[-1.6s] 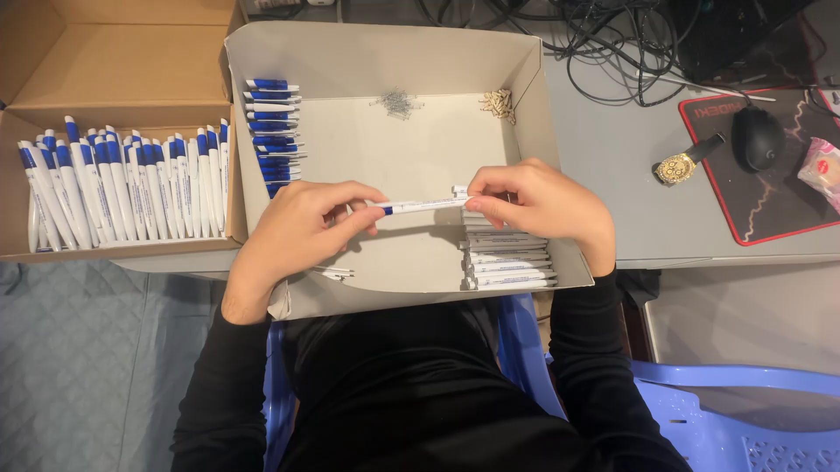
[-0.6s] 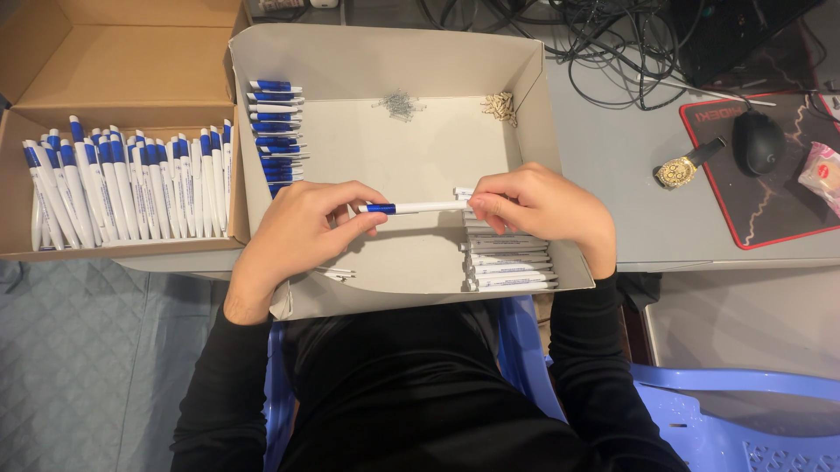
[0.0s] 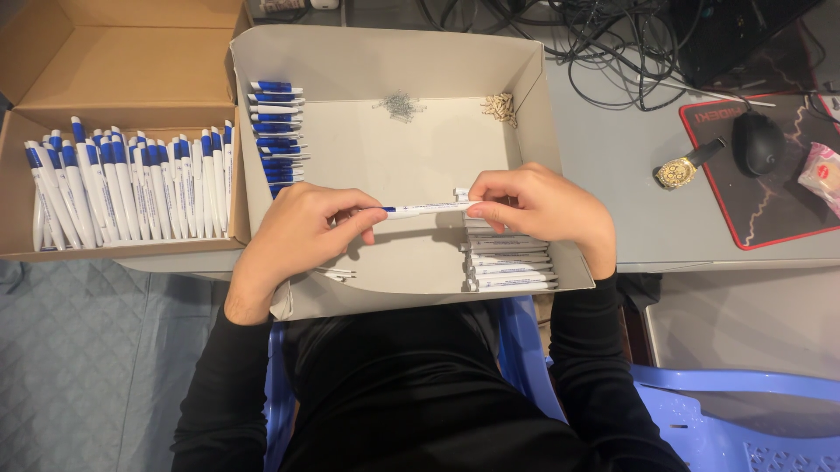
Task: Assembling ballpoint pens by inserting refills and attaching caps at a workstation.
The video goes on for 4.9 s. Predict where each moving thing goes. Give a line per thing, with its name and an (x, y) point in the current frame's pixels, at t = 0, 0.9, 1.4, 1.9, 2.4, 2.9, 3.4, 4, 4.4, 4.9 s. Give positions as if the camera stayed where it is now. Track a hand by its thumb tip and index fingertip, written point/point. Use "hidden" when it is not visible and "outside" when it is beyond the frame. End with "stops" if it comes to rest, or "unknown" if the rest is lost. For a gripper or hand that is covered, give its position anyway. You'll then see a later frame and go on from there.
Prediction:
left hand: (376, 212)/(383, 222) (376, 225)/(384, 198) (372, 217)/(385, 212) (373, 214)/(384, 214) (376, 205)/(376, 236) (375, 219)/(386, 201) (375, 211)/(384, 217) (382, 228)/(387, 195) (378, 215)/(385, 214) (374, 203)/(374, 233)

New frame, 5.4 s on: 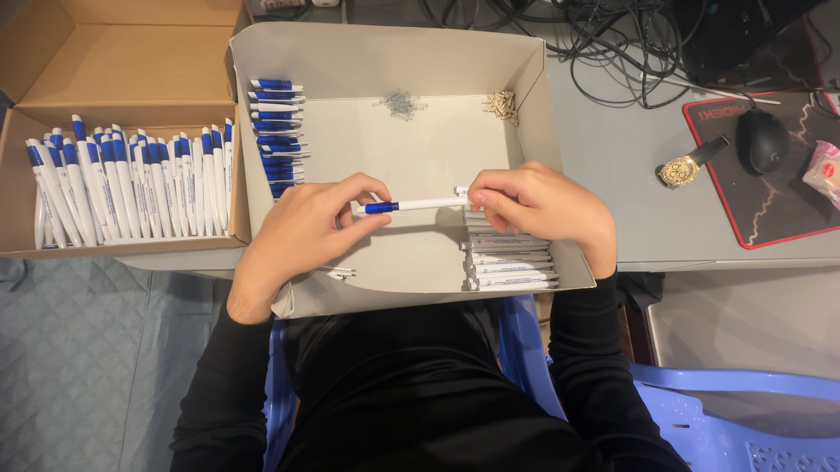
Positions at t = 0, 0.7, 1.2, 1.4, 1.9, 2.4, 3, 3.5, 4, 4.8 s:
white pen barrel: (436, 202) (439, 205) (443, 184) (443, 185) (442, 192) (442, 202) stops
blue pen cap with white clicker: (379, 207) (389, 207) (368, 187) (363, 182) (380, 99) (498, 66) (462, 65) (296, 75) (283, 88) (277, 85)
left hand: (379, 221)/(383, 200) (379, 201)/(377, 229) (376, 197)/(377, 184) (366, 193)/(368, 177) (377, 107)/(383, 104) (465, 55)/(488, 62) (421, 57)/(447, 64) (270, 77)/(268, 70) (243, 79)/(256, 88) (368, 179)/(376, 161)

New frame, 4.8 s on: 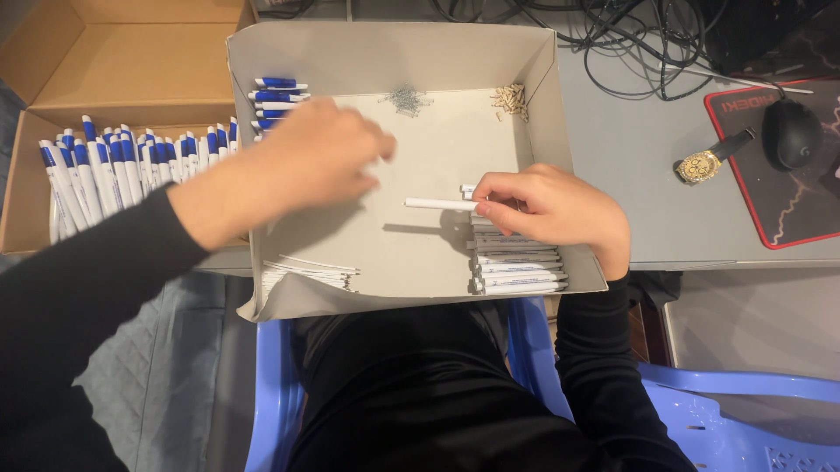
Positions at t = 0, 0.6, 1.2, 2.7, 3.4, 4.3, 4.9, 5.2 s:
white pen barrel: (444, 205) (450, 203) (480, 213) (481, 209) (482, 212) (481, 213) (480, 220) (480, 221)
thin white ink refill: hidden hidden (440, 213) (366, 226) (326, 265) hidden hidden hidden
left hand: (371, 178)/(381, 159) (400, 200)/(384, 206) (416, 208)/(402, 223) (311, 221)/(302, 225) (274, 270)/(285, 262) (434, 236)/(436, 247) (434, 232)/(435, 246) (439, 243)/(440, 250)
right hand: (489, 206)/(490, 220) (488, 206)/(480, 213) (478, 223)/(470, 210) (487, 211)/(464, 215) (488, 214)/(466, 220) (484, 218)/(464, 221) (478, 224)/(455, 225) (477, 228)/(458, 224)

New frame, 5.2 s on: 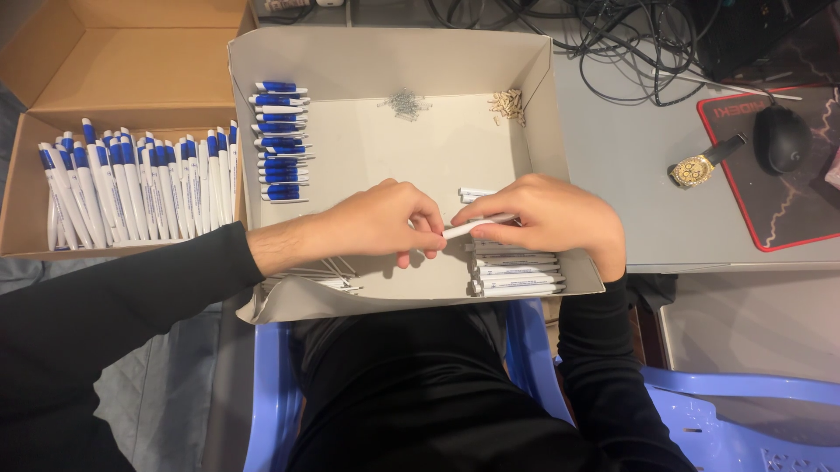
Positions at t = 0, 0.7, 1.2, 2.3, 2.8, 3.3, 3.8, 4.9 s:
left hand: (437, 245)/(439, 252) (434, 248)/(440, 253) (447, 239)/(451, 234) (363, 99)/(368, 107) (361, 159)/(356, 162) (331, 256)/(321, 264) (286, 188)/(304, 186) (228, 152)/(205, 141)
right hand: (474, 231)/(456, 227) (477, 230)/(461, 238) (483, 227)/(477, 224) (513, 271)/(522, 266) (510, 276)/(517, 273) (508, 285)/(511, 278) (494, 257)/(487, 257) (489, 234)/(484, 242)

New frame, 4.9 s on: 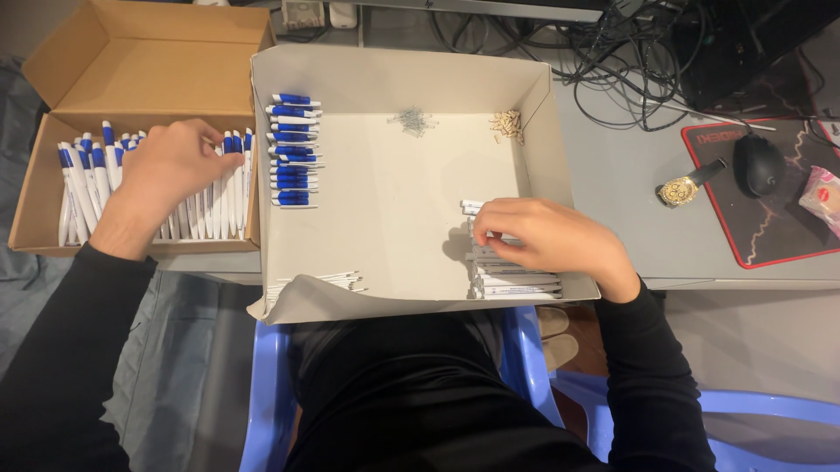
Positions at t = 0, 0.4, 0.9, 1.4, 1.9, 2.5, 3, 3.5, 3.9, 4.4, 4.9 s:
white ballpoint pen with blue cap: (227, 186) (227, 185) (219, 170) (200, 101) (421, 224) (430, 220) stops
left hand: (245, 156)/(221, 145) (232, 149)/(222, 147) (204, 137)/(201, 130) (159, 78)/(125, 60) (383, 222)/(378, 213) (396, 231)/(394, 211) (399, 244)/(406, 218) (400, 234)/(404, 226) (400, 232)/(408, 226) (401, 228)/(411, 228) (399, 217)/(417, 218)
right hand: (493, 240)/(488, 248) (492, 243)/(488, 249) (492, 243)/(488, 248) (492, 235)/(487, 241) (489, 236)/(494, 230) (487, 222)/(489, 231) (499, 203)/(505, 229) (496, 206)/(509, 232) stops

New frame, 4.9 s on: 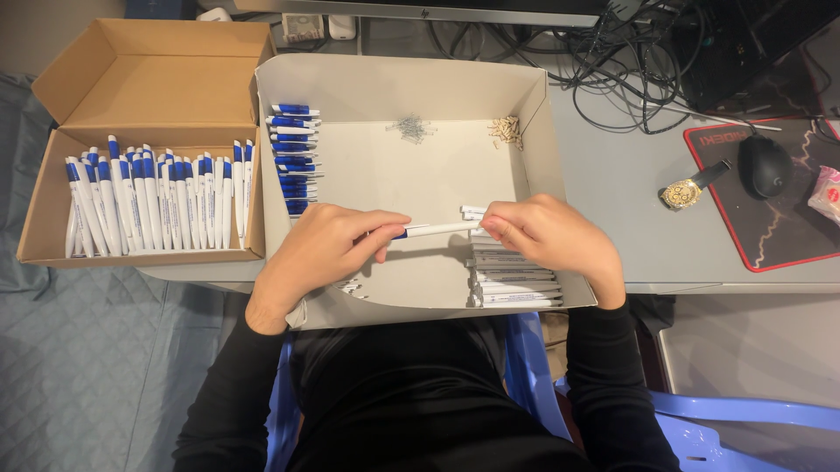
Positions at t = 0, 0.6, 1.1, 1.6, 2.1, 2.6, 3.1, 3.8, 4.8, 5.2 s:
left hand: (394, 227)/(412, 228) (394, 238)/(403, 223) (393, 236)/(403, 228) (392, 234)/(402, 234) (395, 232)/(398, 244) (396, 229)/(382, 255) (400, 247)/(408, 212) (396, 241)/(404, 233) (394, 233)/(393, 248) (398, 233)/(404, 232)

